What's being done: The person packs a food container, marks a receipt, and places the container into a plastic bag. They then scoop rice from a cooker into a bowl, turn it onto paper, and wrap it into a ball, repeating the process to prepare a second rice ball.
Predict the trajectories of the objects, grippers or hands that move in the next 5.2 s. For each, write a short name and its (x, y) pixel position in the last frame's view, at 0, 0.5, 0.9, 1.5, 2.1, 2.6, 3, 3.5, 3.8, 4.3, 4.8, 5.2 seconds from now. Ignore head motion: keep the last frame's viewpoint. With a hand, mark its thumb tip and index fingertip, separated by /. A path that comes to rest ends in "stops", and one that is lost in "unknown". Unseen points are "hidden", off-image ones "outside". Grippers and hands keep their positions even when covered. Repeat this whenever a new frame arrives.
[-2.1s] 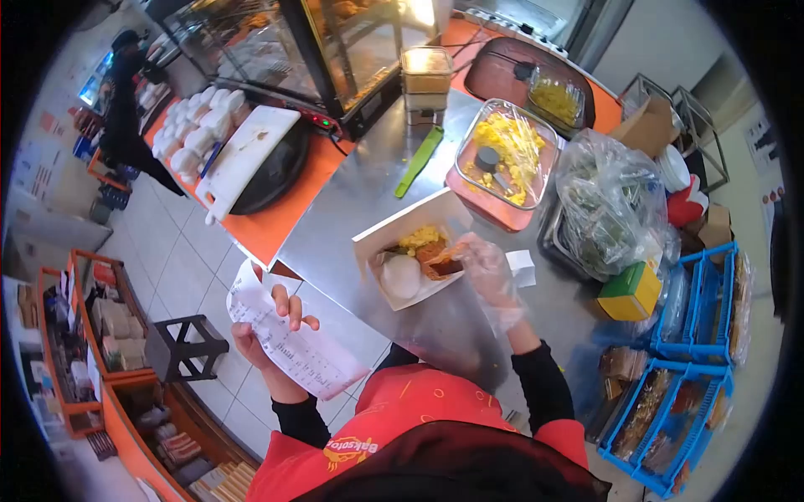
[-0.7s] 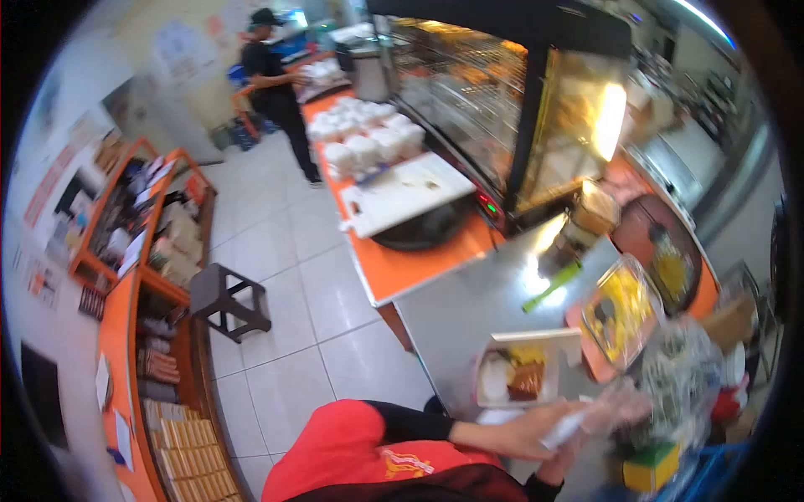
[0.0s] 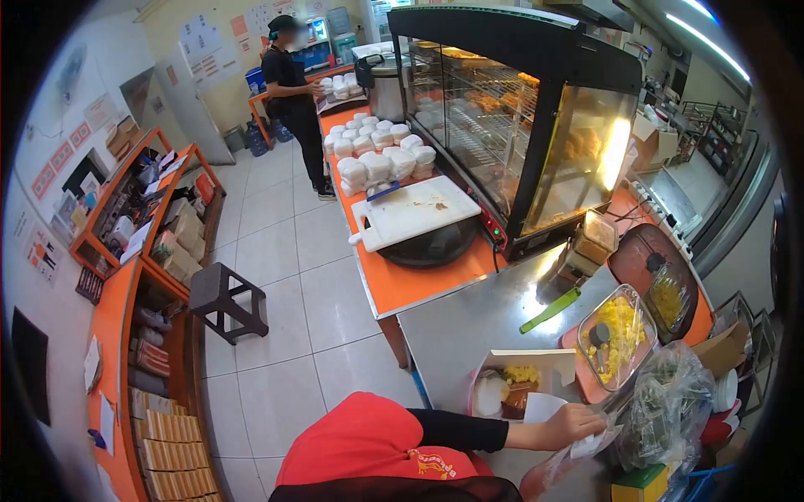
cardboard food box: (513, 389) (513, 389) (512, 388) (354, 453) (131, 455) (115, 460) (108, 462) stops
paper receipt: (553, 414) (589, 399) (435, 437) (320, 500) outside outside (142, 501) (129, 492) stops
black pen: hidden hidden hidden hidden (109, 401) (109, 401) (109, 401) (109, 400) (110, 398) (87, 408) (117, 484) (122, 491)
left hand: (592, 436)/(597, 428) (627, 441)/(670, 394) (470, 402)/(452, 382) (311, 466)/(310, 454) outside (134, 499)/(131, 498) outside/(129, 500) (127, 493)/(121, 491) stops
right hand: (498, 448)/(518, 429) (491, 448)/(497, 434) (543, 403)/(547, 397) (404, 450)/(401, 428) (141, 446)/(143, 443) (114, 443)/(120, 448) (110, 448)/(114, 446) (107, 402)/(107, 401) (110, 401)/(110, 399) (91, 415)/(90, 414) (118, 488)/(117, 486) (123, 493)/(122, 491)

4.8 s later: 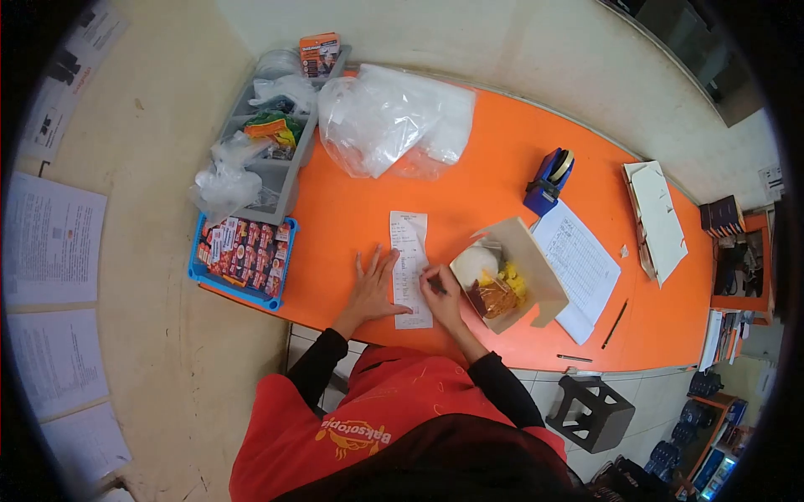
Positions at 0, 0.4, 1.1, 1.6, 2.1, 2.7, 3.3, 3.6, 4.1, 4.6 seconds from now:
cardboard food box: (500, 279) (500, 279) (500, 279) (497, 289) (493, 299) (495, 298) (492, 302) (491, 302) (492, 297) (485, 301)
black pen: (435, 284) (416, 286) (432, 298) stops
right hand: (422, 279)/(428, 278) (410, 283)/(413, 280) (486, 330)/(494, 318) (532, 328)/(542, 314) (495, 346)/(528, 320) (545, 325)/(552, 308) (494, 347)/(524, 321) (501, 343)/(528, 321) (549, 324)/(553, 312) (526, 340)/(539, 323)

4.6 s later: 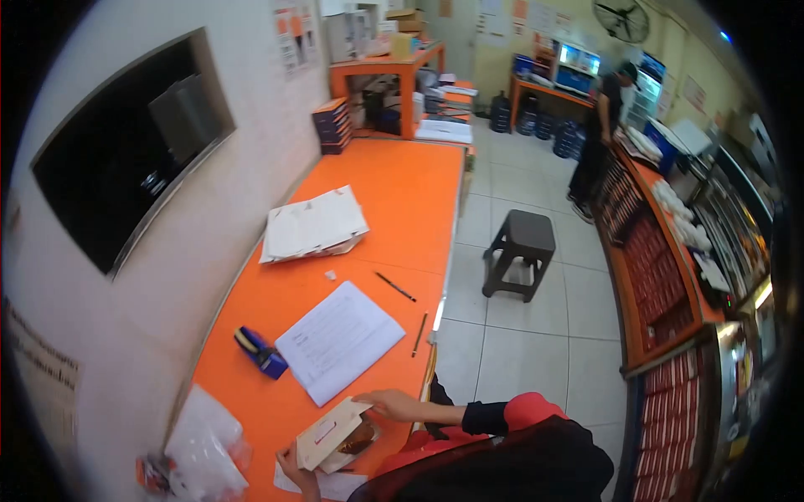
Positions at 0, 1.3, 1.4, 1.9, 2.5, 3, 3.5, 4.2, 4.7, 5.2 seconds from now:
clear plastic bag: hidden hidden hidden hidden (200, 468) (205, 447) (206, 446) (167, 361) (195, 436) (227, 440)
left hand: (298, 449)/(291, 442) (338, 477)/(310, 453) (340, 478)/(310, 453) (325, 468)/(316, 452) (219, 498)/(214, 493) (217, 450)/(192, 447) (208, 449)/(198, 449) (198, 438)/(193, 433) (166, 427)/(107, 412) (190, 417)/(202, 420)
right hand: (370, 408)/(355, 397) (375, 449)/(354, 418) (377, 447)/(355, 418) (363, 433)/(354, 425) (230, 480)/(232, 477) (208, 443)/(204, 440) (197, 445)/(199, 441) (168, 306)/(167, 310) (188, 419)/(195, 422) (287, 383)/(255, 407)

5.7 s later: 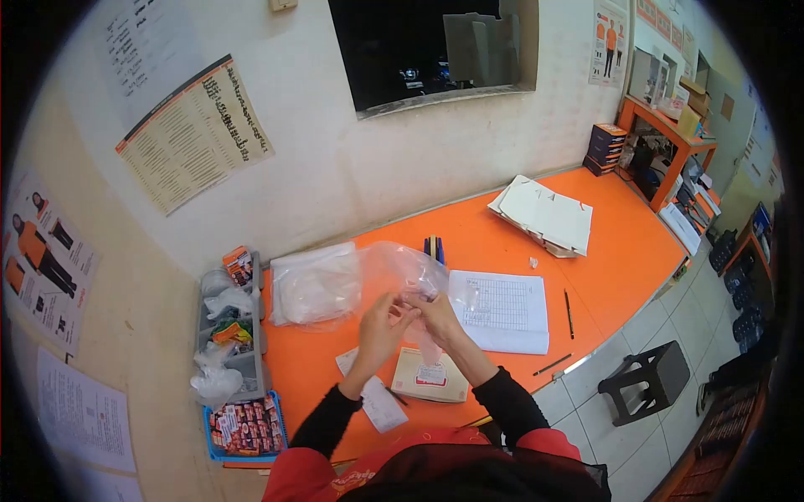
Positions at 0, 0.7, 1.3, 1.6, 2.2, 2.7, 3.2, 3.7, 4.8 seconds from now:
cardboard food box: (431, 375) (431, 375) (431, 376) (434, 382) (401, 305) (420, 293) (462, 329) (415, 339) (402, 337)
clear plastic bag: (404, 282) (391, 306) (375, 283) (383, 285) (373, 292) (422, 316) (465, 344) (417, 349) (398, 320)
left hand: (415, 313)/(406, 305) (361, 293)/(355, 261) (349, 335)/(354, 324) (370, 336)/(375, 322) (409, 369)/(419, 349) (483, 401)/(491, 381) (426, 300)/(431, 300) (425, 362)/(439, 360) (353, 308)/(353, 281)
right hand: (407, 296)/(402, 296) (411, 275)/(412, 273) (422, 382)/(424, 349) (424, 380)/(430, 352) (411, 287)/(397, 292) (451, 286)/(434, 277) (487, 320)/(474, 315) (428, 328)/(426, 328) (511, 328)/(519, 312)

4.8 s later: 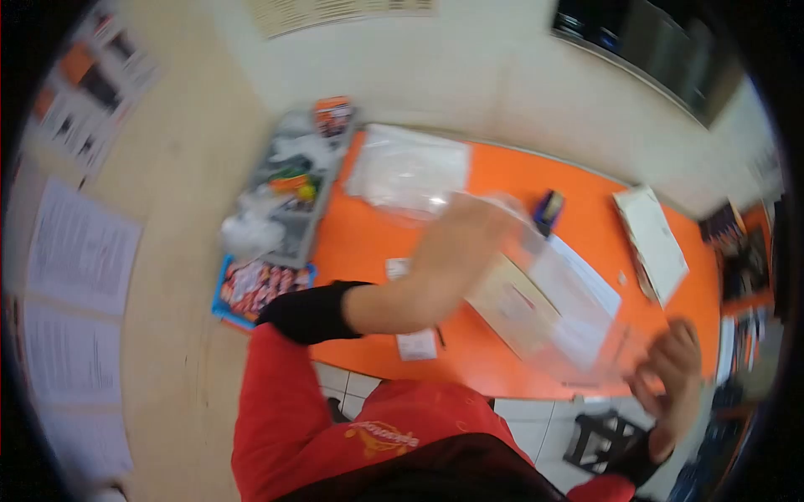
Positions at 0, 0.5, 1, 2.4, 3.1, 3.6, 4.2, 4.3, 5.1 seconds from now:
cardboard food box: (513, 305) (483, 353) (483, 353) hidden (537, 358) (532, 369) (542, 362) (534, 360) (513, 356)
clear plastic bag: (540, 301) (494, 361) (496, 367) (497, 340) (546, 366) (523, 363) (543, 369) (527, 372) (512, 380)
left hand: (492, 252)/(511, 220) (304, 227)/(296, 212) (255, 244)/(242, 236) (508, 358)/(512, 334) (472, 350)/(463, 307) (487, 360)/(481, 312) (464, 361)/(458, 329) (455, 360)/(458, 333) (512, 386)/(529, 379)
right hand: (630, 382)/(647, 373) (601, 382)/(601, 369) (570, 380)/(562, 357) (472, 331)/(474, 325) (578, 438)/(586, 429) (466, 343)/(458, 333) (575, 442)/(592, 424) (566, 440)/(599, 427) (510, 375)/(539, 350)

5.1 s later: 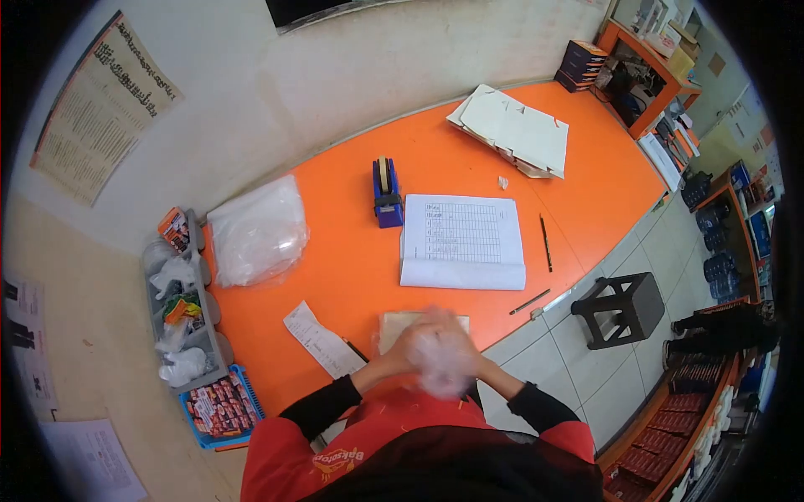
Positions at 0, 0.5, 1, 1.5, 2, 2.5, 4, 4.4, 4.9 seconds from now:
cardboard food box: (421, 334) (407, 367) (396, 373) (417, 318) (436, 343) (455, 369) (252, 409) (248, 400) (273, 372)
clear plastic bag: (437, 354) (437, 349) (403, 335) (435, 299) (454, 336) (460, 369) (263, 420) (253, 405) (271, 377)
left hand: (444, 358)/(455, 341) (495, 255)/(499, 260) (443, 272)/(453, 262) (469, 284)/(473, 272) (473, 301)/(476, 287) (489, 328)/(491, 311) (271, 432)/(265, 422) (268, 428)/(264, 417) (278, 378)/(276, 370)
right hand: (432, 351)/(439, 313) (410, 368)/(399, 355) (397, 349)/(382, 337) (443, 321)/(429, 298) (454, 342)/(448, 318) (483, 375)/(478, 350) (210, 346)/(211, 345) (209, 348)/(211, 347) (216, 347)/(213, 341)

